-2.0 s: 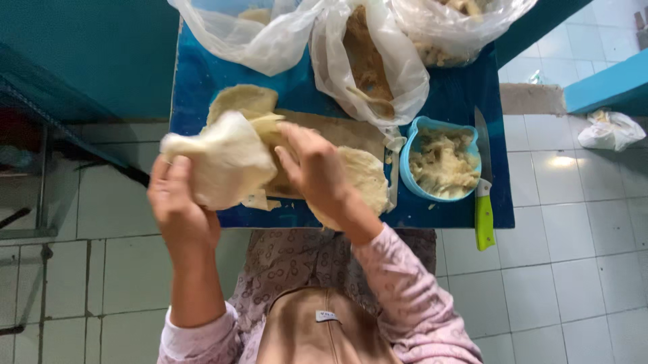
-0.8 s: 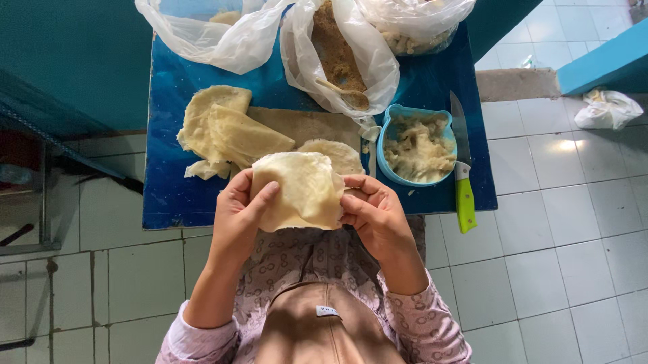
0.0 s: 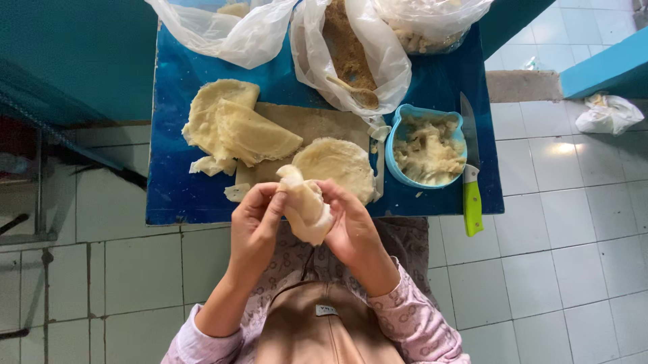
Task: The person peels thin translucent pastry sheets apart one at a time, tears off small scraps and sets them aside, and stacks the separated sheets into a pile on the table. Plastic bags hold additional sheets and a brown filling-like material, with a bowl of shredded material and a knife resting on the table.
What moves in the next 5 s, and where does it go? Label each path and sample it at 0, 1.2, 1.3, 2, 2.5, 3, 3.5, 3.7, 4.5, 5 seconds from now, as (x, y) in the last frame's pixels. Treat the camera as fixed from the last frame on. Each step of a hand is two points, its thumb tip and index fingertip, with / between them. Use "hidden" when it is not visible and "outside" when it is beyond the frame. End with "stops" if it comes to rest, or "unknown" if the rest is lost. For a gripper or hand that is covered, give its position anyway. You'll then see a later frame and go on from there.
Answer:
thin round pastry sheet: (306, 205) (336, 190) (332, 184) (322, 176) (319, 194) (330, 170) (329, 177) (330, 177) (324, 171) (324, 171)
thin round pastry sheet: (256, 134) (256, 134) (256, 134) (256, 134) (256, 134) (256, 134) (256, 134) (256, 134) (261, 158) (303, 175)
left hand: (273, 192)/(283, 187) (315, 189)/(312, 188) (312, 176)/(308, 173) (296, 159)/(292, 148) (293, 178)/(301, 166) (300, 194)/(312, 188) (297, 213)/(310, 206) (291, 217)/(309, 208) (256, 129)/(255, 124) (265, 156)/(255, 141)
right hand: (331, 190)/(316, 181) (355, 169)/(357, 165) (352, 159)/(354, 155) (342, 167)/(342, 155) (350, 174)/(350, 167) (356, 201)/(349, 192) (356, 212)/(351, 205) (370, 212)/(355, 202) (294, 157)/(301, 131) (320, 161)/(310, 160)

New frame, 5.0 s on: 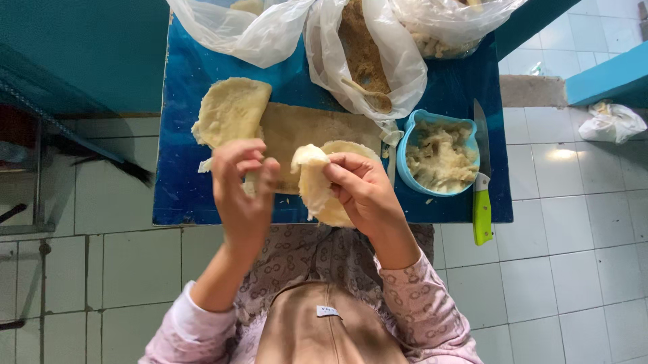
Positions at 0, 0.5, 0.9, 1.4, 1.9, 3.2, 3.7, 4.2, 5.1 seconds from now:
thin round pastry sheet: (314, 180) (305, 169) (273, 163) (246, 192) (325, 223) (343, 179) (342, 181) (342, 181) hidden
thin round pastry sheet: hidden hidden (317, 168) (290, 121) (285, 118) (287, 119) (309, 172) (357, 231) (340, 183)
left hand: (277, 161)/(267, 145) (297, 185)/(297, 172) (219, 165)/(233, 152) (230, 183)/(233, 171) (296, 208)/(301, 202) (268, 134)/(267, 126) (294, 151)/(291, 131) (328, 227)/(331, 230) (310, 218)/(319, 209)
right hand: (331, 167)/(321, 164) (312, 178)/(307, 178) (362, 152)/(350, 149) (295, 135)/(286, 115) (356, 213)/(360, 197) (363, 163)/(371, 149) (322, 163)/(326, 148) (380, 209)/(372, 179) (366, 214)/(361, 203)

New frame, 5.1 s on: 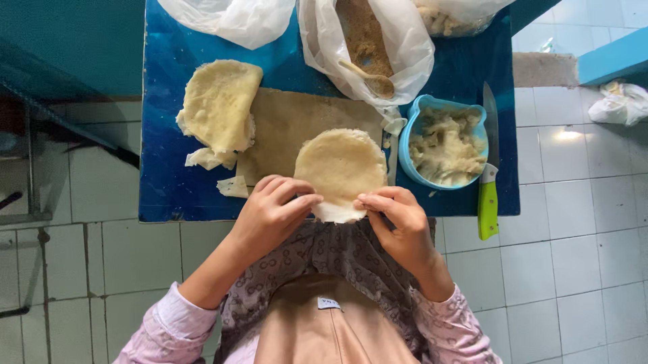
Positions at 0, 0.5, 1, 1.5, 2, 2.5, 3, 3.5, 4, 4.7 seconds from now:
thin round pastry sheet: (219, 104) (219, 104) (219, 104) (217, 97) (219, 102) (240, 114) (268, 125) (382, 108) (293, 192) (343, 190)
left hand: (308, 211)/(318, 202) (307, 214)/(320, 205) (308, 214)/(325, 204) (241, 126)/(235, 111) (171, 116)/(176, 115) (222, 129)/(248, 113) (260, 138)/(271, 125) (216, 120)/(202, 96) (246, 160)/(299, 159) (312, 174)/(311, 161)
right hand: (368, 207)/(363, 197) (373, 163)/(371, 150) (366, 142)/(369, 139) (354, 147)/(357, 128) (231, 141)/(224, 129) (272, 164)/(267, 153) (293, 139)/(291, 136) (420, 103)/(399, 81) (322, 216)/(324, 200) (377, 174)/(376, 170)

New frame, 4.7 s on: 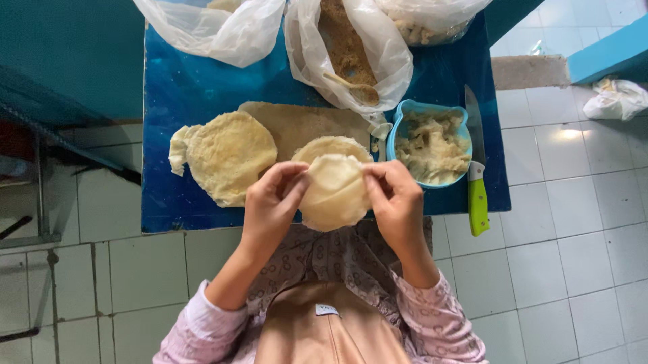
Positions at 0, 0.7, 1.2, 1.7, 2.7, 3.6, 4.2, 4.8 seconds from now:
thin round pastry sheet: (333, 192) (333, 181) (336, 173) (336, 173) (336, 173) (336, 173) (336, 173) hidden
thin round pastry sheet: (232, 157) (232, 157) (234, 153) (241, 146) (259, 145) (403, 93) (307, 197) (334, 182)
left hand: (306, 180)/(305, 168) (297, 158)/(293, 139) (160, 175)/(174, 178) (248, 163)/(246, 151) (211, 145)/(225, 135) (226, 138)/(229, 126) (301, 198)/(315, 166) (314, 180)/(303, 159)
right hand: (368, 177)/(367, 174) (373, 167)/(378, 158) (248, 186)/(246, 183) (262, 163)/(259, 156) (309, 123)/(302, 123) (434, 103)/(424, 102) (346, 183)/(335, 179) (368, 174)/(365, 163)

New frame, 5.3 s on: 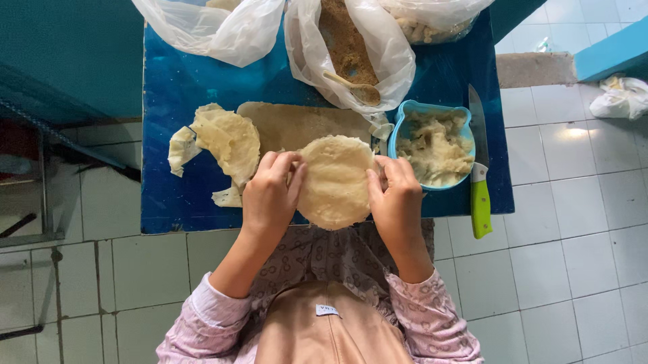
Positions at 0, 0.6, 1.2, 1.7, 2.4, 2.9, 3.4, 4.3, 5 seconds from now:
thin round pastry sheet: (335, 182) (319, 186) stops
thin ragged pastry sheet: (228, 141) (229, 134) (258, 142) (267, 138) (260, 157) (258, 149) (249, 150) (169, 151) (246, 112)
torn crumpled pastry sheet: hidden hidden hidden hidden hidden hidden hidden (313, 154) (315, 133)
left hand: (303, 168)/(297, 161) (216, 142)/(214, 139) (196, 138)/(199, 134) (261, 160)/(249, 147) (236, 155)/(230, 136) (225, 155)/(241, 137) (234, 162)/(246, 153) (132, 136)/(146, 132) (253, 128)/(210, 73)
right hand: (371, 172)/(375, 159) (297, 171)/(297, 158) (297, 123)/(300, 121) (284, 123)/(277, 108) (285, 143)/(286, 140) (281, 134)/(276, 122) (278, 144)/(273, 133) (348, 141)/(342, 130) (327, 112)/(329, 83)

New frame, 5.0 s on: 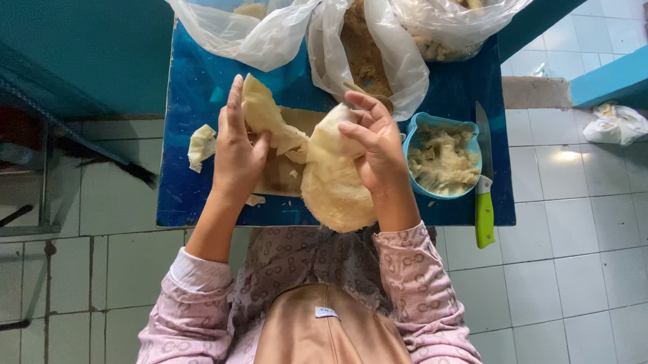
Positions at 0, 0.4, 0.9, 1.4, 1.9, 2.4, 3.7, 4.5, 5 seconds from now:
thin ragged pastry sheet: (265, 117) (273, 128) (274, 118) (302, 148) (273, 142) (199, 118) (320, 171) (338, 220) (359, 218)
torn crumpled pastry sheet: (330, 142) hidden hidden hidden hidden (308, 127) (297, 124) stops
left hand: (270, 133)/(234, 79) (264, 113)/(240, 70) (256, 114)/(253, 89) (285, 151)/(284, 123) (265, 131)/(265, 123) (183, 112)/(192, 103) (288, 183)/(313, 165) (317, 213)/(331, 204) (340, 219)/(345, 202)
right hand: (343, 122)/(346, 95) (292, 151)/(297, 130) (277, 139)/(287, 131) (297, 124)/(290, 126) (280, 140)/(288, 136) (308, 116)/(316, 118) (322, 207)/(318, 192) (348, 232)/(354, 208) (376, 238)/(373, 213)

